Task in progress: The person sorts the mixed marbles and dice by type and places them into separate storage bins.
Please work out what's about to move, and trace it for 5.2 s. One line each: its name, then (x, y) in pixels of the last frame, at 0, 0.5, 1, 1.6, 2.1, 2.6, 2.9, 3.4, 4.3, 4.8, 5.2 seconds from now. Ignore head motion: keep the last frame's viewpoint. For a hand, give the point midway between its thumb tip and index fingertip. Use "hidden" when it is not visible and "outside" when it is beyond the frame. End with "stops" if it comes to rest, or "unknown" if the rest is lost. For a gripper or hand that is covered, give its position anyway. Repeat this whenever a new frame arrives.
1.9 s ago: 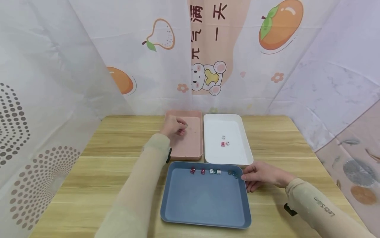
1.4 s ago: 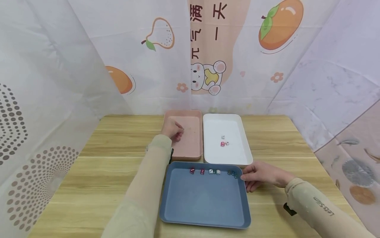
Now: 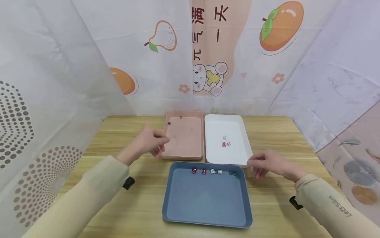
red die: (204, 172) (204, 172) (204, 172) (204, 173) (206, 174) (211, 159) (219, 147) (220, 137) (216, 138) stops
left hand: (167, 142) (167, 182) (168, 187) stops
right hand: (247, 168) (222, 165) (207, 173) (203, 178) (204, 179) (210, 162) (217, 150) (219, 140) (215, 139) stops

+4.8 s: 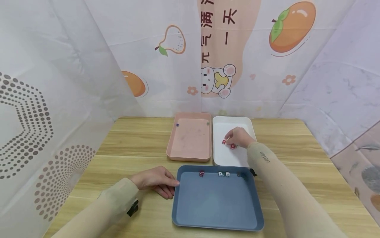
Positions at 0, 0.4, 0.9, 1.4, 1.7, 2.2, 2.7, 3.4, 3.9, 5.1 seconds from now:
red die: (201, 173) (201, 173) (201, 173) (201, 173) (201, 176) (203, 177) (208, 169) (229, 135) (228, 137) (228, 140)
right hand: (225, 143) (223, 142) (212, 162) (204, 177) (202, 180) (200, 182) (207, 172) (228, 137) (227, 138) (230, 138)

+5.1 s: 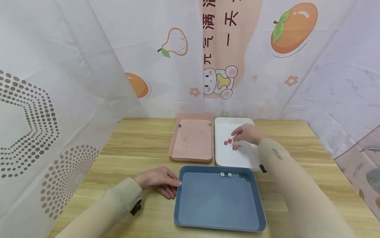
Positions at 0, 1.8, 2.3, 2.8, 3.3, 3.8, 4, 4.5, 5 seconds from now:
white die: (230, 175) hidden hidden (230, 174) (230, 175) (228, 176) (229, 177) (230, 175) (234, 158)
right hand: (232, 139) (225, 174) (227, 176) (231, 178) (231, 179) (229, 180) (229, 181) (229, 179) (234, 160)

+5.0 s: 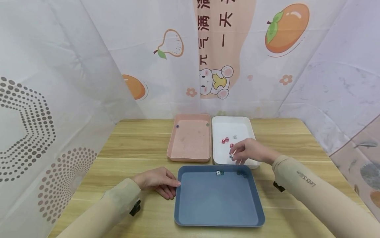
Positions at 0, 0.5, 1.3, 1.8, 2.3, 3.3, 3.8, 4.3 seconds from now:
white die: (232, 157) (227, 146) stops
right hand: (231, 159) (227, 149) (225, 149) (228, 147) (227, 161) (222, 176) (219, 178) (217, 178)

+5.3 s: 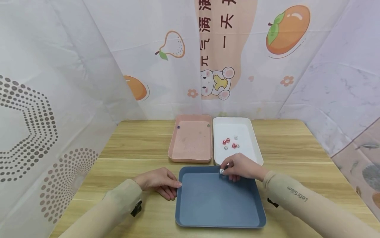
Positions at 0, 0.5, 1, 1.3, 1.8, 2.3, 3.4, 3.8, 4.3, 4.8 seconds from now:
white die: (222, 171) (235, 151) stops
green glass marble: (225, 174) (225, 174) (225, 174) (225, 174) (225, 174) (225, 174) hidden hidden hidden (219, 152)
left hand: (177, 191) (177, 191) (177, 191) (177, 191) (176, 186) (196, 166) (238, 180) (239, 182) (237, 181) (218, 155)
right hand: (222, 174) (235, 155) (236, 154) (236, 155) (240, 153) (250, 170) (252, 183) stops

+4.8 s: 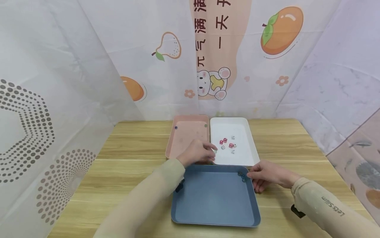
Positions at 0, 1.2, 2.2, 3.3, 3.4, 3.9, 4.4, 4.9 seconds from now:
green glass marble: (215, 151) hidden (205, 143) stops
left hand: (215, 154) (190, 135) (193, 135) (236, 180) (237, 180) (242, 181) (245, 183) (244, 186)

